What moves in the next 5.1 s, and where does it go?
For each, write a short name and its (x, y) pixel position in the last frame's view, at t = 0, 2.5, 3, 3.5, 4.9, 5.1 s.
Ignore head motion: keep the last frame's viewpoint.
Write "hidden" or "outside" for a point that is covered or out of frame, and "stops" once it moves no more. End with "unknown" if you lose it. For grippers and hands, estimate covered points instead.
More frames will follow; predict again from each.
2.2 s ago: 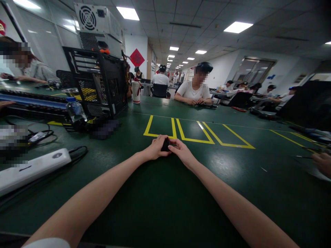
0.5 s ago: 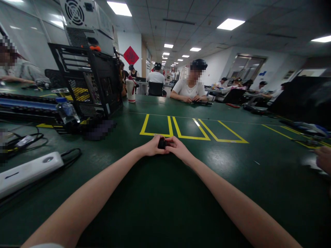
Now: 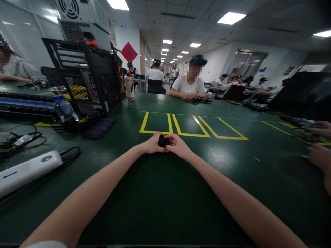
black computer mouse: (162, 141) hidden hidden (75, 187) (161, 138) (160, 138)

